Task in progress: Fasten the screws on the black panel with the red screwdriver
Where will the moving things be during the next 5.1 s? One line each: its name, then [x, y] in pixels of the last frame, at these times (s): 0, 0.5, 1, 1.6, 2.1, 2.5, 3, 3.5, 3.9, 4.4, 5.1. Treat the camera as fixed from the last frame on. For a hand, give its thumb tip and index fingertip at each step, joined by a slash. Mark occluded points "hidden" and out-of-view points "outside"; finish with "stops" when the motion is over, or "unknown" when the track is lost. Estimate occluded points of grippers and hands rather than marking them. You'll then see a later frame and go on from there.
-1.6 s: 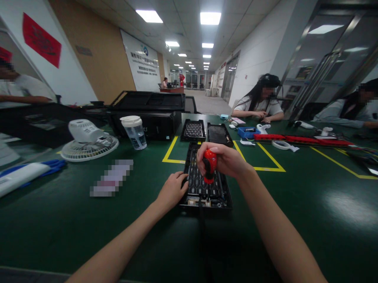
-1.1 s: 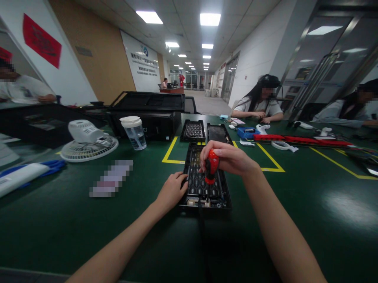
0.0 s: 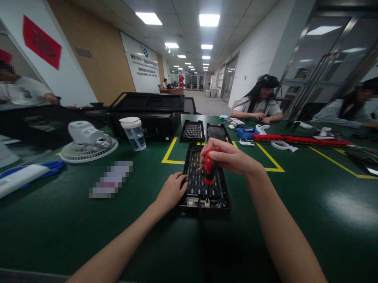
right hand: [209, 154]/[207, 155] [209, 153]/[210, 155] [206, 152]/[211, 155] [205, 152]/[211, 155] [205, 151]/[214, 154] [204, 153]/[214, 155] [204, 151]/[214, 153] [206, 160]/[201, 166] [205, 158]/[198, 160] [210, 152]/[200, 158] [208, 152]/[202, 154]

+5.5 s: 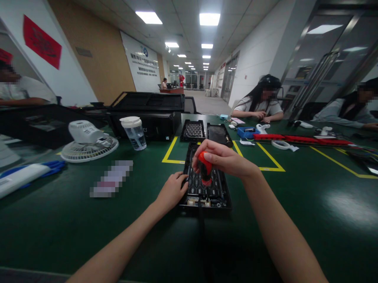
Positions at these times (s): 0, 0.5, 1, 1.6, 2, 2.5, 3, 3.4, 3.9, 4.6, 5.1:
red and black screwdriver: [206, 170] [207, 168] [208, 167] [209, 166] [211, 166] [214, 168] [215, 167] [215, 166] [216, 166] [216, 165] [214, 163]
right hand: [205, 155]/[200, 156] [207, 154]/[201, 155] [207, 152]/[202, 154] [210, 150]/[205, 153] [213, 150]/[209, 150] [213, 153]/[213, 152] [211, 152]/[217, 153] [210, 150]/[217, 153] [209, 150]/[221, 152] [210, 146]/[224, 149] [211, 140]/[220, 148]

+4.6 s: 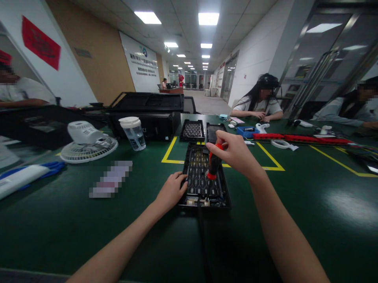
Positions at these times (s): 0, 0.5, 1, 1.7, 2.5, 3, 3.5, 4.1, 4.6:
red and black screwdriver: [214, 164] [212, 163] [209, 163] [209, 164] [208, 164] [205, 166] stops
right hand: [208, 145]/[222, 149] [209, 140]/[218, 147] [212, 140]/[210, 145] [206, 143]/[195, 147] [211, 144]/[206, 152] [208, 148]/[200, 151] [206, 149]/[199, 152] [204, 151]/[198, 153] [204, 152]/[199, 152]

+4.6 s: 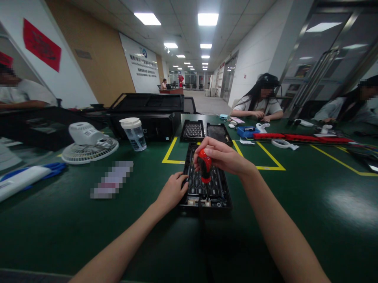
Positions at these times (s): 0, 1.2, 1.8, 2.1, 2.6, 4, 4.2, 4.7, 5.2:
red and black screwdriver: [205, 167] [207, 167] [208, 167] [209, 167] [209, 167] [209, 167] [209, 167] [212, 164] [213, 164]
right hand: [205, 152]/[201, 153] [207, 151]/[204, 152] [205, 152]/[208, 152] [205, 152]/[209, 153] [204, 153]/[212, 154] [200, 152]/[214, 154] [200, 151]/[214, 153] [202, 146]/[216, 150] [207, 143]/[214, 148]

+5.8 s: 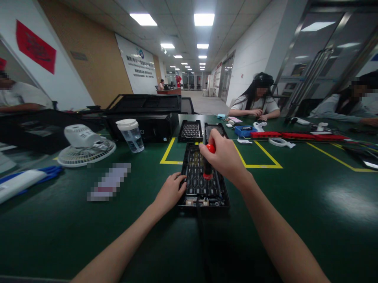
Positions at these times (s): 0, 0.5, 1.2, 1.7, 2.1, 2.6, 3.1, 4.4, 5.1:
right hand: [203, 145]/[210, 147] [196, 149]/[199, 159] [203, 151]/[198, 153] [206, 150]/[203, 150] [207, 150]/[204, 149] [205, 151]/[205, 151] [203, 153]/[207, 154] [205, 146]/[216, 150] [203, 144]/[216, 149]

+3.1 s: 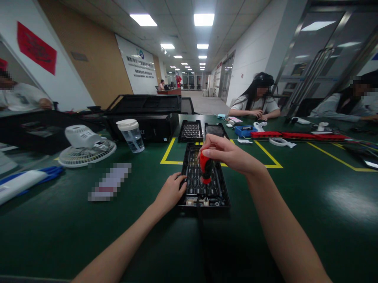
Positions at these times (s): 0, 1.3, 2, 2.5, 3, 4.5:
right hand: [203, 152]/[207, 153] [205, 146]/[217, 149] [203, 144]/[216, 149] [205, 142]/[211, 148] [204, 143]/[211, 146] [213, 153]/[205, 160]

